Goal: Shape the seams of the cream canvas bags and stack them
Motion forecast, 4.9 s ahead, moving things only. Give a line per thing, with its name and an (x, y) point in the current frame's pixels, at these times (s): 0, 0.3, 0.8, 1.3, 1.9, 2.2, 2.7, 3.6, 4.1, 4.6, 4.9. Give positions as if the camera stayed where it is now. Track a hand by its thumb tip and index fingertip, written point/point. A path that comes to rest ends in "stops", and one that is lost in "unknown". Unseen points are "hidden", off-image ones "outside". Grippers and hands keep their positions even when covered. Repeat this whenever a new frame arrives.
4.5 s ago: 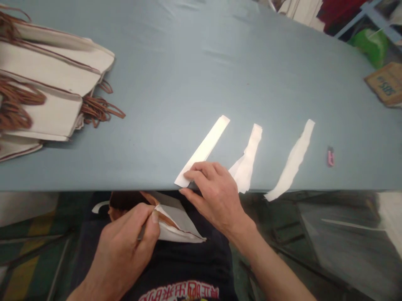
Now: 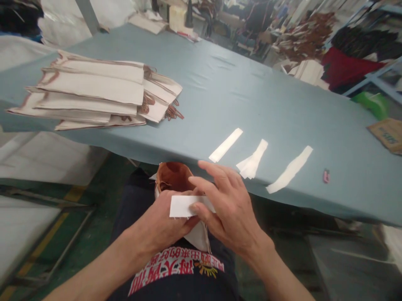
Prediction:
cream canvas bag with brown trim: (185, 219) (184, 219) (180, 220) (173, 216) (172, 219) (168, 221) (163, 216) (173, 213) (169, 223) (174, 228) (170, 231)
white label strip: (187, 206) (186, 211) (215, 213) (194, 209) (193, 207) (192, 208) (185, 205) (186, 206) (175, 212) (176, 216) (180, 219)
right hand: (188, 201)/(184, 185) (185, 207)/(174, 207) (219, 211)/(217, 220) (185, 201)/(192, 210) (185, 198)/(191, 209) (183, 198)/(189, 209) (178, 194)/(182, 201) (178, 198)/(186, 208) (170, 203)/(181, 211) (169, 198)/(179, 208) (174, 198)/(181, 191)

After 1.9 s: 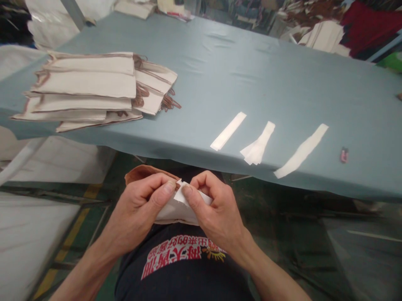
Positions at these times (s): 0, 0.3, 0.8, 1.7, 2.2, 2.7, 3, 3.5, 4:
cream canvas bag with brown trim: (171, 209) (167, 211) (163, 206) (173, 203) (169, 212) (174, 217) (169, 220) (164, 238) (168, 225)
white label strip: (192, 196) (191, 197) (185, 194) (186, 195) (175, 202) (176, 206) (179, 208) (173, 225) (179, 216)
left hand: (176, 184)/(173, 202) (173, 187)/(171, 204) (167, 181)/(173, 195) (174, 192)/(177, 197) (165, 200)/(169, 206) (166, 193)/(171, 203) (161, 196)/(174, 204) (143, 200)/(157, 212) (148, 193)/(161, 194)
right hand: (183, 187)/(191, 198) (181, 188)/(189, 198) (177, 184)/(181, 191) (177, 188)/(186, 197) (169, 193)/(181, 201) (166, 188)/(179, 198) (171, 188)/(178, 181) (160, 195)/(171, 192) (173, 194)/(176, 198)

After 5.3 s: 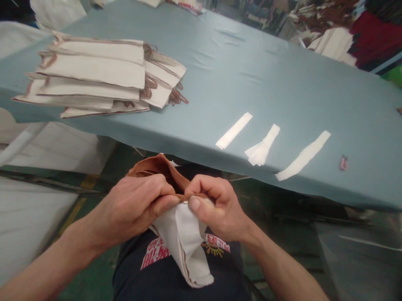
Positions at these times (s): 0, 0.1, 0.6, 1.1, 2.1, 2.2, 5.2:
cream canvas bag with brown trim: (178, 224) (178, 225) (180, 222) (182, 219) (185, 225) (185, 225) (159, 181)
white label strip: (188, 226) (187, 228) (188, 231) (193, 227) (201, 231) (202, 231) (122, 157)
left hand: (173, 195)/(167, 205) (170, 195)/(168, 206) (169, 204)/(149, 218) (182, 197)/(184, 205) (185, 205)/(178, 221) (186, 204)/(182, 219) (57, 168)/(56, 187)
right hand: (186, 203)/(193, 208) (184, 205)/(191, 210) (188, 203)/(190, 213) (196, 200)/(197, 209) (199, 211)/(200, 212) (201, 202)/(205, 212) outside/(62, 135)

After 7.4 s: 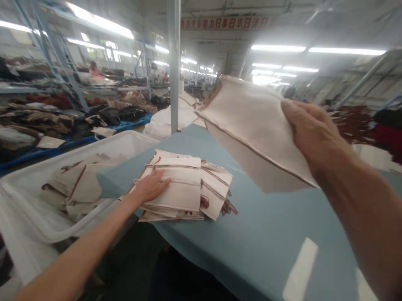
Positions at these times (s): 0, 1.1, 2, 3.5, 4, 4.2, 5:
cream canvas bag with brown trim: (258, 134) outside outside hidden hidden hidden outside
left hand: (173, 176)/(170, 170) outside outside unknown
right hand: (283, 104)/(279, 128) outside outside unknown

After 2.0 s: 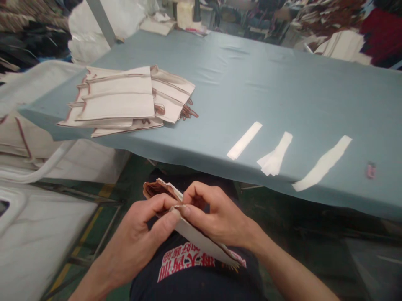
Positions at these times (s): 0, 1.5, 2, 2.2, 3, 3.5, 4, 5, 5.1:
cream canvas bag with brown trim: (192, 227) hidden hidden hidden (188, 203) (213, 196) (209, 191) (220, 189) (220, 189)

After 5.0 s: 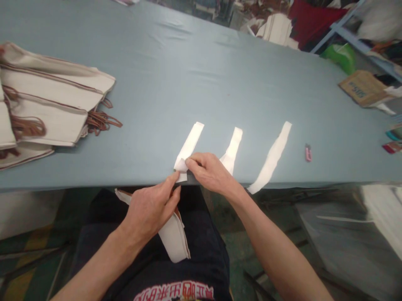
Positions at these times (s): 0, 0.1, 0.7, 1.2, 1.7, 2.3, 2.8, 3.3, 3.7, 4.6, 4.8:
cream canvas bag with brown trim: (166, 227) (166, 227) (166, 227) (166, 227) (166, 227) (166, 227) (166, 227) (166, 227) (166, 227) (135, 299) outside
white label strip: (190, 146) (188, 148) (184, 151) (184, 151) (187, 144) (208, 109) (202, 90) (161, 38) hidden outside outside
white label strip: (182, 177) (179, 180) (174, 184) (171, 185) (174, 170) (180, 155) (173, 152) (169, 167) stops
left hand: (174, 188)/(176, 176) (171, 187)/(173, 179) (167, 189)/(173, 179) (165, 188)/(168, 177) (163, 191)/(173, 178) (160, 194)/(172, 180) (164, 194)/(170, 172) (159, 214)/(165, 202) (189, 276)/(196, 209) outside/(113, 284) outside/(107, 291)
right hand: (189, 162)/(199, 171) (188, 164)/(196, 173) (184, 170)/(188, 178) (183, 173)/(188, 179) (192, 143)/(196, 149) (215, 87)/(215, 89) (215, 79)/(214, 83) outside/(176, 8) unknown

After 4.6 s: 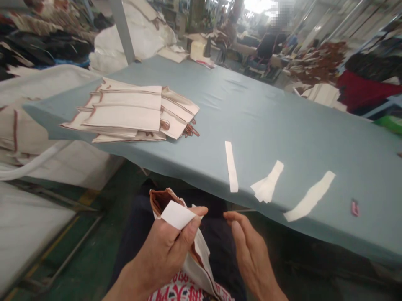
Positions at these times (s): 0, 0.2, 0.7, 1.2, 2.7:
cream canvas bag with brown trim: (188, 247) (192, 251) (178, 241) (176, 225) (167, 232)
white label strip: (179, 216) (183, 221) (181, 221) (194, 215) (188, 213)
left hand: (195, 218)/(207, 211) (195, 222)/(209, 209) (186, 230)/(197, 242) (195, 230)/(203, 238) (150, 206)/(154, 230)
right hand: (231, 222)/(223, 218) (204, 220)/(201, 207) (180, 222)/(180, 220) (188, 218)/(185, 225) (186, 213)/(187, 226)

